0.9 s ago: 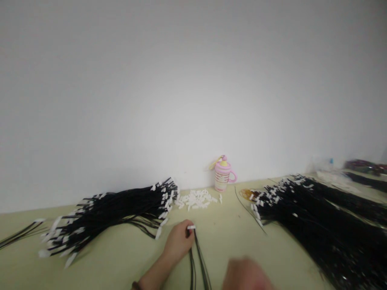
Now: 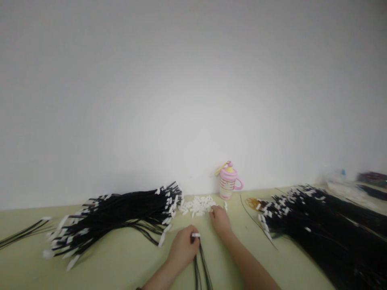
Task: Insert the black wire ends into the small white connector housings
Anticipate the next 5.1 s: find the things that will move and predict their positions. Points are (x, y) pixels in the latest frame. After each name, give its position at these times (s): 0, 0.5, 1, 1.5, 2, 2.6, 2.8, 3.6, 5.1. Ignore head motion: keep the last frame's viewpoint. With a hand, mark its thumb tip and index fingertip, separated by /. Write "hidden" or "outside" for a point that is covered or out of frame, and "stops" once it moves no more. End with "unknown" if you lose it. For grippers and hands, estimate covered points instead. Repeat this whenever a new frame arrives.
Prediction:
black wire bundle with white connectors: (201, 261) (204, 280) outside outside outside outside outside outside outside
small white connector housing: hidden (219, 246) (215, 279) (209, 278) (212, 278) (210, 287) (210, 286) (205, 264) (205, 265)
left hand: (195, 239)/(199, 239) (203, 250)/(204, 250) (209, 288)/outside (203, 272)/(201, 286) (209, 278)/outside (209, 286)/outside (208, 283)/outside (202, 268)/(198, 282) (202, 267)/(196, 284)
right hand: (209, 211)/(210, 209) (221, 245)/(217, 250) (217, 279)/(217, 281) (215, 277)/(211, 281) (216, 277)/(212, 282) (215, 286)/outside (217, 285)/(211, 284) outside (218, 282)/outside

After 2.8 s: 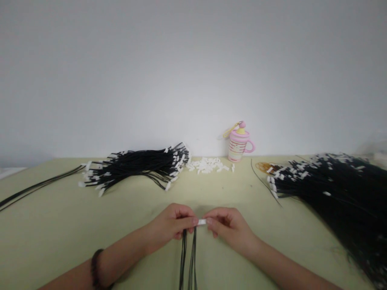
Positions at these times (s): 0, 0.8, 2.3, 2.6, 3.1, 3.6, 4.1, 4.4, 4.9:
black wire bundle with white connectors: (189, 256) (192, 260) (192, 260) (192, 263) (194, 263) (195, 268) (196, 268) (191, 262) (185, 269)
small white connector housing: (202, 222) (199, 206) (200, 207) (201, 210) (202, 211) (205, 217) (206, 220) (201, 209) (206, 222)
left hand: (200, 219)/(195, 229) (196, 208)/(192, 218) (196, 208)/(190, 218) (197, 210)/(191, 222) (197, 211)/(192, 224) (200, 217)/(193, 231) (202, 219)/(195, 233) (196, 209)/(191, 220) (199, 220)/(194, 233)
right hand: (207, 222)/(204, 220) (207, 242)/(204, 228) (210, 220)/(215, 231) (210, 222)/(216, 232) (212, 223)/(217, 233) (215, 226)/(218, 234) (214, 229)/(216, 237) (209, 231)/(209, 233) (215, 217)/(210, 209)

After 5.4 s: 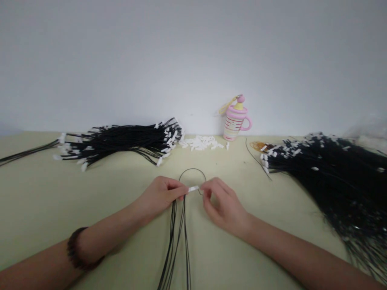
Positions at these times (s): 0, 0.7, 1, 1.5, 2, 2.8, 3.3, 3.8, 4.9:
black wire bundle with white connectors: (179, 232) (182, 238) (182, 240) (181, 239) (180, 235) (185, 226) (184, 227) (184, 227) (184, 233)
small white connector housing: (193, 188) (197, 191) (197, 193) (195, 193) (194, 191) (182, 172) (182, 172) (182, 172) (189, 181)
left hand: (189, 188)/(181, 200) (191, 194)/(190, 205) (191, 194)/(187, 206) (192, 193)/(183, 206) (190, 190)/(182, 202) (180, 175)/(178, 184) (180, 175)/(178, 183) (181, 175)/(178, 183) (184, 183)/(183, 192)
right hand: (206, 201)/(198, 191) (193, 211)/(188, 208) (193, 214)/(186, 211) (208, 184)/(203, 186) (232, 162)/(233, 162) (219, 198)/(224, 206) (222, 195)/(227, 203) (221, 194)/(226, 203) (209, 197)/(214, 206)

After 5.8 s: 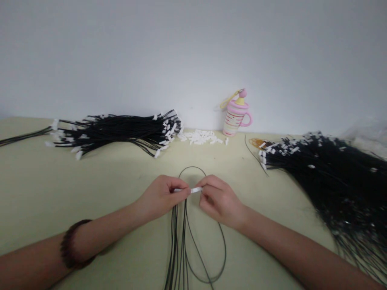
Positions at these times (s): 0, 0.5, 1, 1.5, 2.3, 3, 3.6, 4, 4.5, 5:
black wire bundle with white connectors: (183, 234) (181, 228) (162, 206) (174, 226) (179, 226) (180, 224) (179, 217) (179, 213) (178, 213) (178, 217)
small white connector housing: (196, 190) (192, 182) (175, 148) (194, 191) (191, 178) (193, 179) (189, 178) (186, 171) (183, 165) (183, 167)
left hand: (191, 191)/(189, 199) (187, 182)/(184, 192) (170, 152)/(168, 161) (190, 189)/(181, 202) (188, 179)/(181, 191) (190, 180)/(187, 192) (187, 176)/(180, 189) (182, 171)/(178, 183) (180, 167)/(177, 178) (180, 169)/(177, 180)
right hand: (202, 197)/(199, 199) (202, 192)/(200, 194) (214, 205)/(208, 208) (212, 176)/(205, 164) (186, 207)/(191, 214) (188, 209)/(195, 201) (237, 147)/(234, 145) (229, 158)/(229, 163) (210, 199)/(215, 206) (208, 199)/(212, 206)

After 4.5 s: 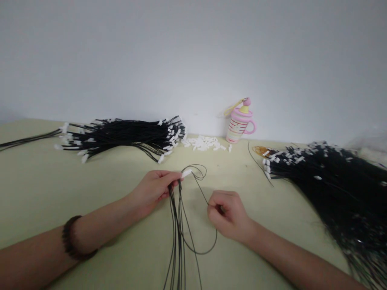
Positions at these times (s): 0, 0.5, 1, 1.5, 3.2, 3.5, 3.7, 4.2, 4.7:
black wire bundle with white connectors: (181, 223) (181, 227) (180, 229) (182, 231) (179, 233) (183, 235) stops
small white connector housing: (187, 172) (187, 174) (189, 177) (197, 193) (195, 188) (197, 190) stops
left hand: (184, 174)/(180, 185) (184, 176)/(180, 187) (186, 179)/(183, 190) (192, 194)/(188, 206) (191, 189)/(186, 201) unknown
right hand: (214, 209)/(219, 217) (212, 209)/(216, 216) (209, 208)/(213, 215) (206, 209)/(204, 211) (192, 215)/(201, 225) (187, 212)/(197, 219) (189, 215)/(195, 221) (195, 209)/(196, 220) (197, 208)/(197, 217)

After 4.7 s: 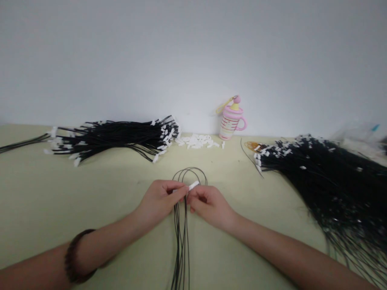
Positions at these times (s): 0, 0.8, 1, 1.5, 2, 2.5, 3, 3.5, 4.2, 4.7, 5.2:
black wire bundle with white connectors: (181, 227) (179, 226) (176, 225) (176, 226) (173, 226) (173, 228) (178, 231) (178, 234) (174, 229) (173, 222) (173, 220)
small white connector housing: (193, 185) (190, 181) (187, 179) (189, 180) (188, 181) (188, 181) (194, 188) (195, 191) (189, 185) (184, 179) (184, 178)
left hand: (189, 188)/(190, 198) (187, 184)/(184, 196) (184, 181)/(177, 192) (186, 182)/(179, 195) (185, 182)/(180, 193) (184, 183)/(179, 193) (188, 191)/(182, 205) (189, 195)/(183, 208) (187, 187)/(182, 198) (181, 181)/(180, 191) (181, 181)/(174, 192)
right hand: (192, 202)/(192, 210) (191, 209)/(191, 204) (191, 211)/(191, 207) (189, 222)/(183, 215) outside (180, 253)/(182, 253) (187, 208)/(185, 202) (190, 208)/(187, 208) (236, 149)/(233, 149) (217, 170)/(217, 176) (208, 201)/(211, 208)

